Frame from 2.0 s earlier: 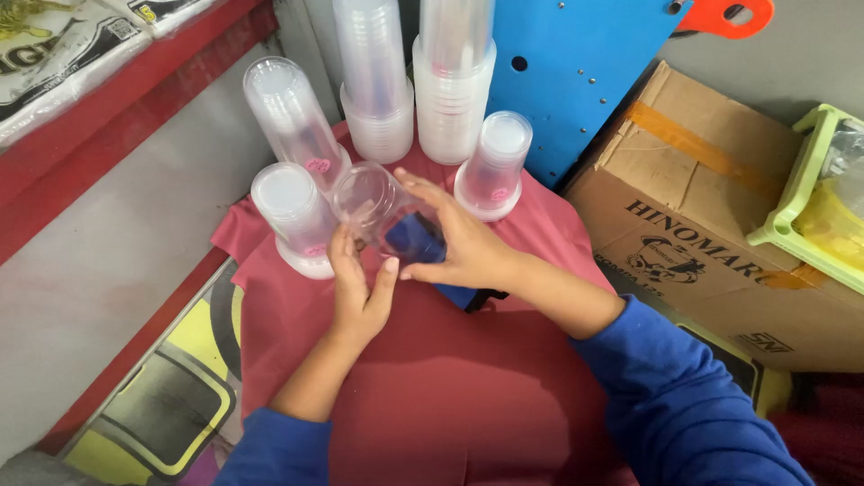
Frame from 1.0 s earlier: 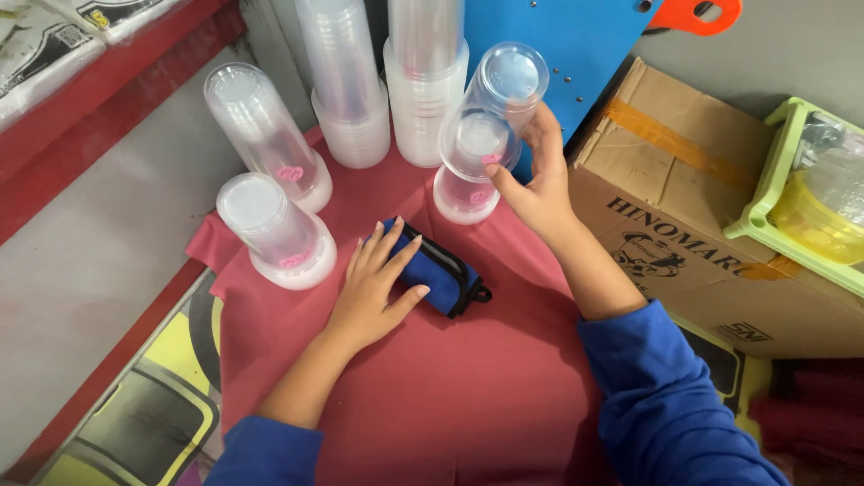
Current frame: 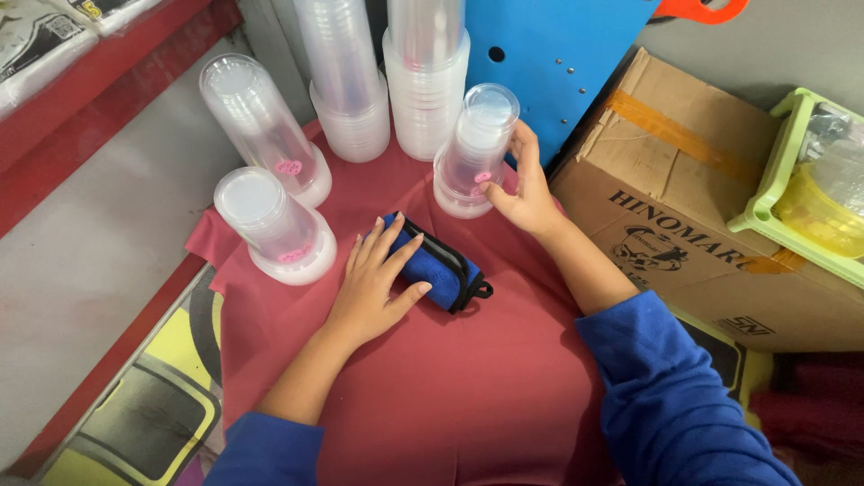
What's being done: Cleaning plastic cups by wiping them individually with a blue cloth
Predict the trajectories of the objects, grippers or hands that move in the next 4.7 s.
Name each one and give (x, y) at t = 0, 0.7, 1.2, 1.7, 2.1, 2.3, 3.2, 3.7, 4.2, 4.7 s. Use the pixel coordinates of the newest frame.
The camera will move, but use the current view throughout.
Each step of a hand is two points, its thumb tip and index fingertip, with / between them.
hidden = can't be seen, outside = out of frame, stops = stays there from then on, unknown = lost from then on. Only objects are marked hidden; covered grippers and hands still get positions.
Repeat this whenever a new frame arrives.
clear plastic cup with pink sticker: (270, 220) (270, 220) (270, 220) (270, 220) (270, 220) (270, 220) (270, 220) (271, 222) (269, 221) (229, 163)
right hand: (479, 180)/(510, 113) (480, 186)/(505, 117) (480, 189)/(502, 120) (480, 192)/(500, 122) (480, 192)/(498, 122) (481, 190)/(504, 120) (280, 247)/(264, 165) (236, 231)/(217, 167) (236, 226)/(215, 171) (178, 151)/(159, 81)

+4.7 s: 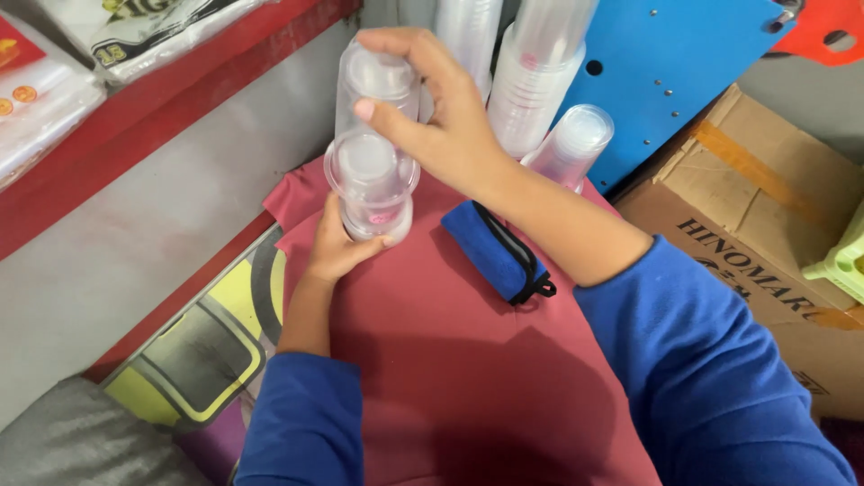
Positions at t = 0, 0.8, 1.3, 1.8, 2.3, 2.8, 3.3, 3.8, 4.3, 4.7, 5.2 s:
clear plastic cup with pink sticker: (375, 124) (474, 191) (440, 200) (438, 210) (459, 223) (475, 232) (469, 226) (472, 223) (470, 235) stops
rolled blue cloth with black trim: (495, 252) (495, 252) (503, 269) (514, 218) (503, 219) (519, 213) (507, 199) (510, 199) (499, 207) (497, 205) (513, 206)
left hand: (389, 238)/(354, 186) (507, 251)/(447, 171) (469, 249)/(422, 171) (431, 221)/(425, 166) (459, 225)/(432, 168) (482, 243)/(455, 179) (479, 234)/(443, 170) (485, 246)/(460, 183) (485, 244)/(470, 199) (484, 245)/(470, 204) (487, 255)/(472, 198)
right hand: (362, 102)/(363, 40) (474, 148)/(477, 119) (466, 235)/(475, 194) (517, 198)/(520, 151) (513, 219)/(524, 168) (544, 198)/(541, 152) (509, 220)/(525, 164) (521, 211)/(518, 163) (500, 225)/(489, 183) (500, 230)/(489, 187) (525, 201)/(509, 163)

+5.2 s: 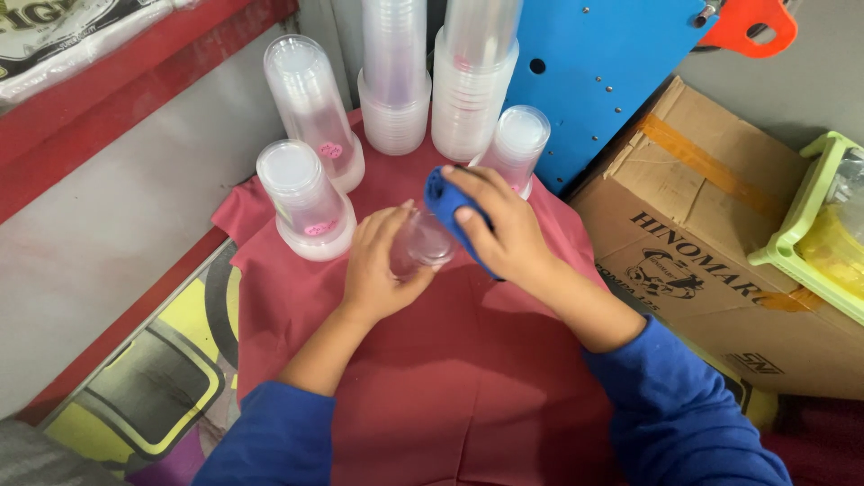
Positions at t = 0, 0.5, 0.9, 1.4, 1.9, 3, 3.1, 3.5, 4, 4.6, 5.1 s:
clear plastic cup with pink sticker: (423, 243) (396, 238) (409, 238) (425, 241) (407, 232) (416, 241) (409, 245) (393, 222) (380, 207) (395, 215) (451, 245)
rolled blue cloth with black trim: (456, 213) (457, 254) (469, 243) (475, 246) (466, 248) (473, 241) (469, 241) (474, 233) (478, 226) (456, 218) (492, 204)
left hand: (434, 265)/(412, 208) (431, 261)/(341, 211) (438, 257)/(349, 217) (446, 276)/(385, 203) (443, 260)/(417, 212) (441, 264)/(405, 214) (444, 245)/(405, 210) (419, 264)/(375, 210) (405, 265)/(367, 196) (427, 256)/(390, 207) (471, 297)/(433, 222)
right hand: (461, 210)/(443, 171) (444, 188)/(425, 209) (467, 178)/(439, 194) (455, 197)/(450, 174) (451, 195)/(448, 183) (469, 186)/(461, 173) (467, 191)/(463, 176) (470, 187)/(465, 165) (488, 178)/(479, 157) (438, 248)/(444, 187) (497, 208)/(525, 147)

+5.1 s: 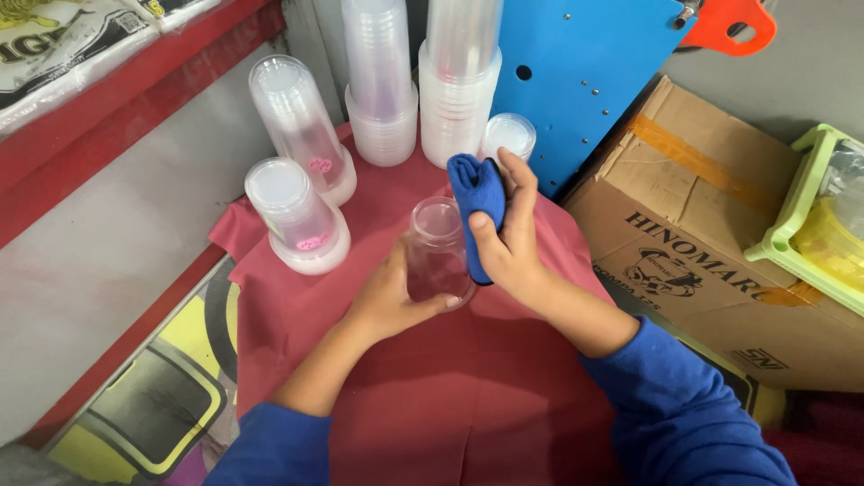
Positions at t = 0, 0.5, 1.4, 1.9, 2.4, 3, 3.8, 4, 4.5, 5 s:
clear plastic cup with pink sticker: (440, 251) (415, 256) (415, 243) (419, 251) (411, 258) (411, 258) (415, 254) (414, 262) (411, 252) (402, 253)
rolled blue cloth with black trim: (477, 209) (455, 226) (456, 221) (457, 218) (446, 225) (448, 225) (453, 221) (451, 224) (453, 222) (441, 230)
left hand: (462, 302)/(422, 229) (436, 286)/(405, 215) (404, 259)/(385, 216) (418, 274)/(407, 224) (443, 294)/(403, 217) (415, 275)/(396, 224) (411, 270)/(383, 220) (403, 270)/(398, 221) (404, 265)/(381, 207) (424, 278)/(372, 227)
right hand: (481, 213)/(506, 151) (443, 258)/(474, 210) (462, 215)/(478, 162) (469, 205)/(465, 154) (445, 236)/(454, 172) (450, 228)/(456, 170) (455, 225)/(464, 166) (453, 228)/(462, 168) (450, 227)/(463, 168) (439, 241)/(452, 180)

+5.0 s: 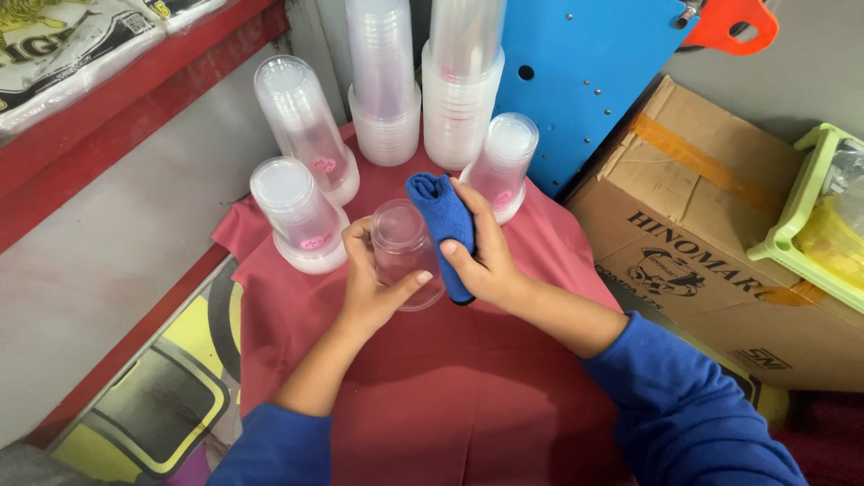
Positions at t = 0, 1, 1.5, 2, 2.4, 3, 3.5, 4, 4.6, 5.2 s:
clear plastic cup with pink sticker: (405, 252) (407, 248) (405, 245) (401, 249) (403, 249) (408, 248) (403, 240) (409, 245) (407, 250) (411, 269)
rolled blue cloth with black trim: (444, 229) (442, 224) (443, 225) (433, 228) (433, 226) (434, 222) (444, 243) (438, 219) (437, 228) (414, 232)
left hand: (427, 277)/(376, 227) (436, 277)/(386, 211) (412, 256)/(381, 204) (427, 263)/(380, 211) (420, 261)/(373, 213) (429, 263)/(379, 209) (416, 255)/(380, 218) (421, 263)/(385, 209) (433, 263)/(391, 214) (424, 268)/(393, 217)
right hand: (442, 241)/(455, 180) (442, 212)/(434, 167) (449, 215)/(450, 170) (440, 218)/(428, 175) (442, 216)/(429, 175) (445, 214)/(432, 174) (428, 224)/(418, 194) (441, 213)/(435, 165) (439, 219)/(424, 178) (440, 250)/(400, 236)

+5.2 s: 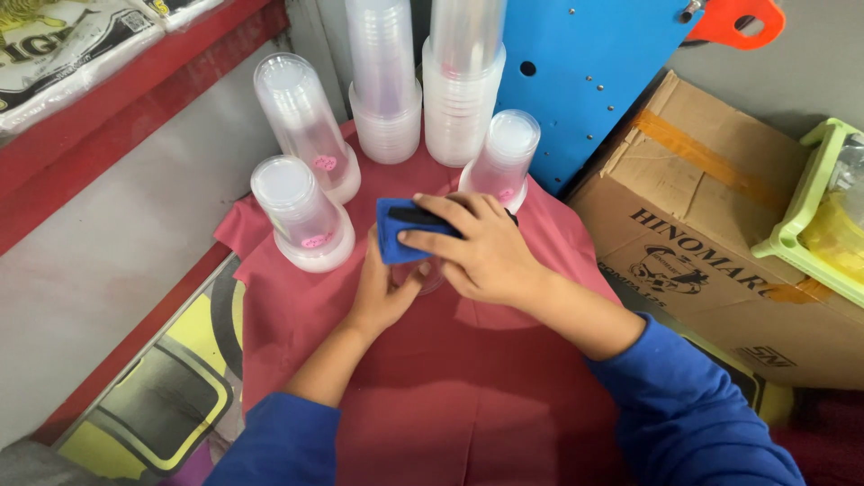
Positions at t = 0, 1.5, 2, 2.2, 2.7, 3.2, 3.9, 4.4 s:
clear plastic cup with pink sticker: (413, 267) (415, 253) (412, 256) (419, 248) (417, 227) (404, 230) (409, 238) (416, 238)
rolled blue cloth with black trim: (416, 231) (417, 204) (404, 201) (442, 208) (411, 178) (404, 180) (398, 191) (416, 185)
left hand: (426, 266)/(395, 216) (429, 264)/(394, 210) (423, 266)/(394, 212) (432, 259)/(411, 208) (432, 224)/(395, 168) (418, 233)/(389, 179) (428, 239)/(397, 187) (429, 245)/(403, 199)
right hand: (442, 249)/(402, 234) (427, 202)/(405, 175) (415, 219)/(391, 181) (445, 212)/(433, 168) (428, 196)/(402, 156) (407, 197)/(395, 153) (400, 213)/(383, 174) (414, 188)/(401, 151)

